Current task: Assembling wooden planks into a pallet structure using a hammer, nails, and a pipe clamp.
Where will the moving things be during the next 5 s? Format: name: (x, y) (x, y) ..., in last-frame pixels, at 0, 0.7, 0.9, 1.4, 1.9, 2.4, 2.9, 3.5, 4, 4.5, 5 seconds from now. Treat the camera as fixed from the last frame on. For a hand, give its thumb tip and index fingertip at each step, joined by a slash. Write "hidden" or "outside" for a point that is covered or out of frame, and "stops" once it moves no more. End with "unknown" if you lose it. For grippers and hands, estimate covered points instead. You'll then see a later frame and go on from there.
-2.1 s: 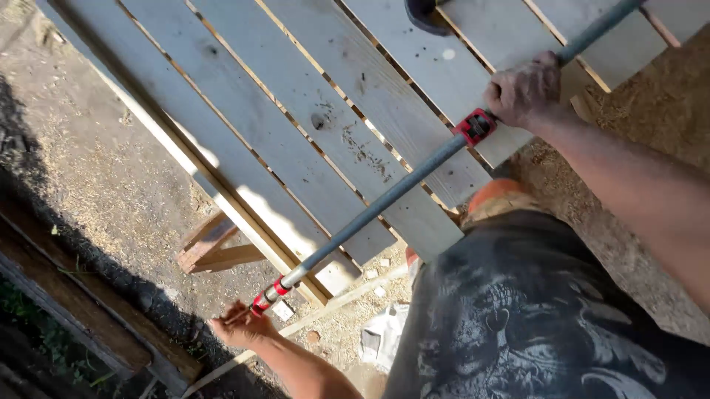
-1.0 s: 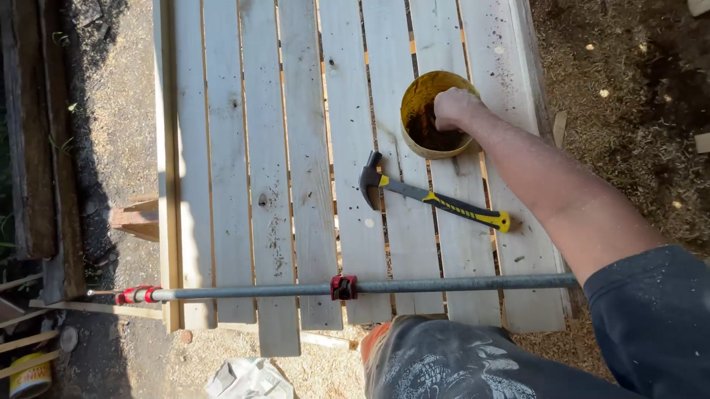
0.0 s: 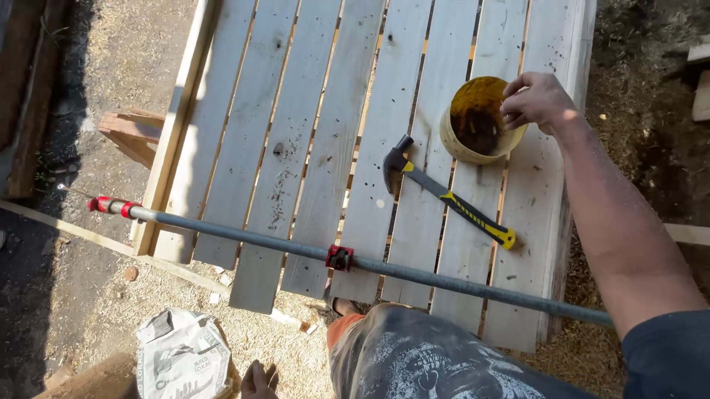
gray pipe clamp with red jaws: (339, 258) (339, 258) (339, 258) (339, 258) (339, 258) (339, 258) (339, 258) (339, 258) (339, 258) (339, 258) (367, 267)
black and yellow claw hammer: (444, 194) (444, 194) (452, 181) (416, 269) (342, 299) (371, 306) (340, 303) (342, 318) (323, 333) (432, 199) (441, 203)
left hand: (255, 364)/(257, 363) (350, 347)/(352, 333) (290, 333)/(292, 325) (288, 289)/(290, 282) (290, 291)/(290, 284) (272, 315)/(276, 310) (274, 298)/(285, 291) (272, 298)/(285, 293) (268, 307)/(284, 305) (234, 370)/(247, 367) (131, 309)/(135, 300)
right hand: (499, 101)/(500, 94) (379, 315)/(386, 296) (463, 237)/(481, 215) (393, 332)/(392, 326) (344, 345)/(355, 331) (358, 347)/(362, 333) (350, 340)/(359, 333) (331, 349)/(341, 341) (341, 356)/(355, 344) (435, 212)/(452, 205) (332, 281)/(352, 258)

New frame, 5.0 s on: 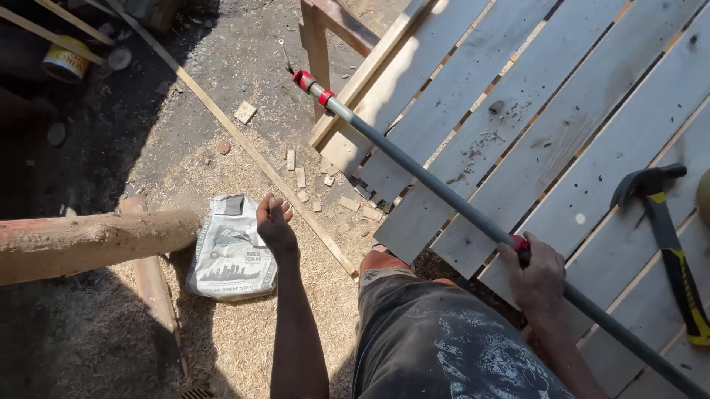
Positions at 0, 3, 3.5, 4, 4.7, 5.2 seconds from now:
gray pipe clamp with red jaws: (513, 247) (494, 245) (508, 233) (497, 233) (523, 246) (542, 261)
left hand: (272, 203)/(270, 196) (261, 69)/(277, 84) unknown
right hand: (499, 250)/(522, 235) (502, 239)/(528, 249) (510, 228)/(537, 237) (512, 226)/(539, 235) (580, 258)/(599, 268) (591, 267)/(615, 285)

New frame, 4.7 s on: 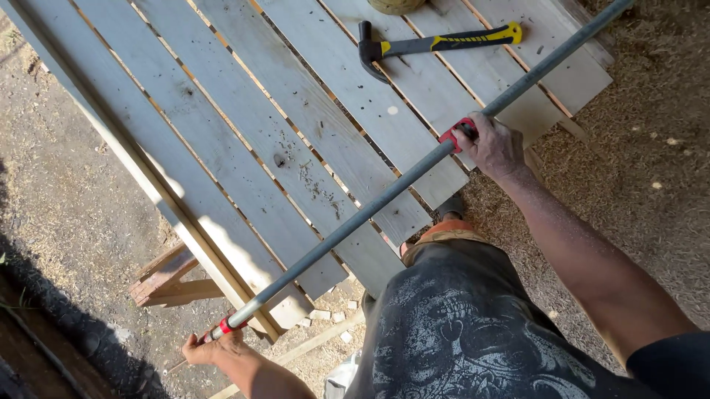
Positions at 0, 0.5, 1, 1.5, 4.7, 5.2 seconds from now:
gray pipe clamp with red jaws: (435, 157) (450, 149) (405, 200) (459, 161) (461, 157) (465, 142)
left hand: (186, 338)/(192, 339) (204, 321)/(228, 312) (186, 345)/(142, 381) (215, 372)/(226, 377) unknown
right hand: (455, 131)/(469, 117) (465, 129)/(488, 111) (440, 180)/(444, 159) (370, 231)/(383, 205) (387, 248)/(393, 205) (393, 243)/(379, 185)

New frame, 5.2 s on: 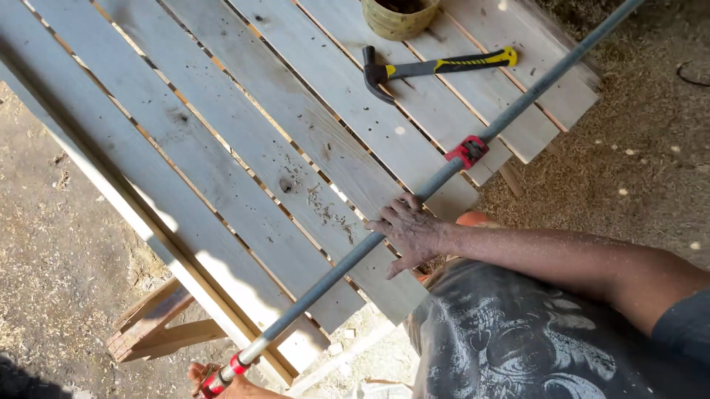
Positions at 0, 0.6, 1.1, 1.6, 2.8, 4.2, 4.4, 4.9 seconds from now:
gray pipe clamp with red jaws: (442, 175) (412, 220) stops
right hand: (394, 284)/(370, 228) (446, 72)/(449, 77) (432, 39)/(428, 44) (328, 67)/(325, 62) unknown

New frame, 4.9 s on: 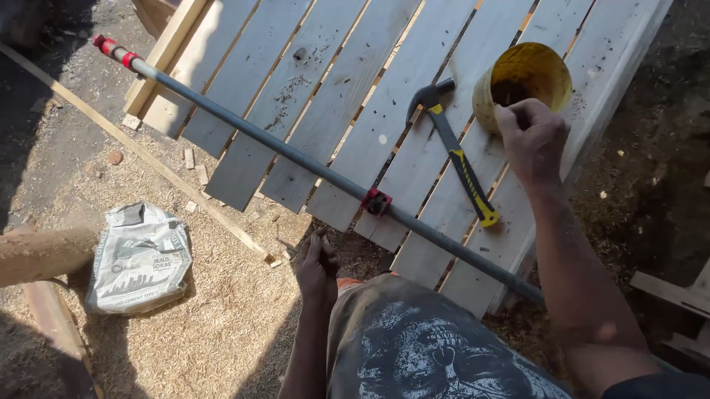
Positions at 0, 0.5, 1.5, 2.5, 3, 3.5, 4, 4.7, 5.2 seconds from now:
black and yellow claw hammer: (456, 153) (487, 131) (444, 258) (426, 318) (457, 330) (465, 317) (419, 286) (404, 298) (416, 318)
left hand: (315, 240)/(323, 233) (317, 275)/(318, 269) (253, 225)/(254, 213) (310, 213)/(308, 233) (313, 240)/(317, 237) (339, 208)/(346, 207) (366, 198)/(367, 194) (347, 200)/(352, 187) (327, 205)/(327, 182)
right hand: (491, 116)/(502, 118) (490, 174)/(513, 142) (412, 286)/(420, 286) (401, 333)/(398, 330) (423, 334)/(424, 333) (432, 328)/(433, 326) (409, 318)/(412, 304) (382, 282)/(393, 279) (390, 293)/(395, 279)

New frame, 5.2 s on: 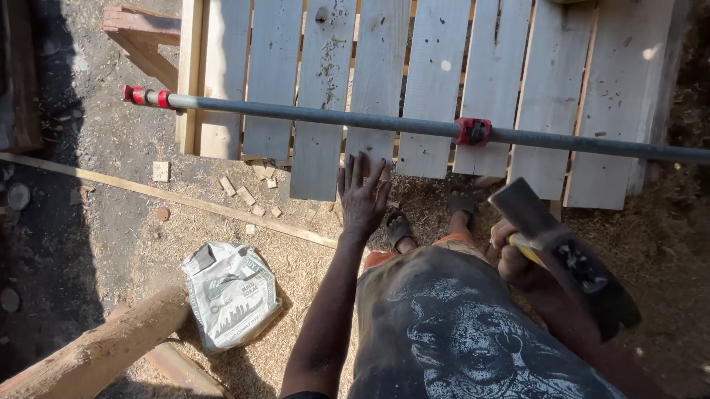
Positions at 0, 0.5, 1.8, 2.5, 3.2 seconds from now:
black and yellow claw hammer: (538, 253) (545, 254) (658, 64) (549, 51) (549, 51)
left hand: (390, 179)/(382, 155) (389, 185)/(387, 157) (377, 180)/(370, 160) (132, 118)/(151, 112) (137, 78)/(165, 68)
right hand: (500, 237)/(494, 224) (492, 237)/(491, 227) (617, 70)/(640, 50) (472, 129)/(486, 128) (492, 111)/(503, 111)

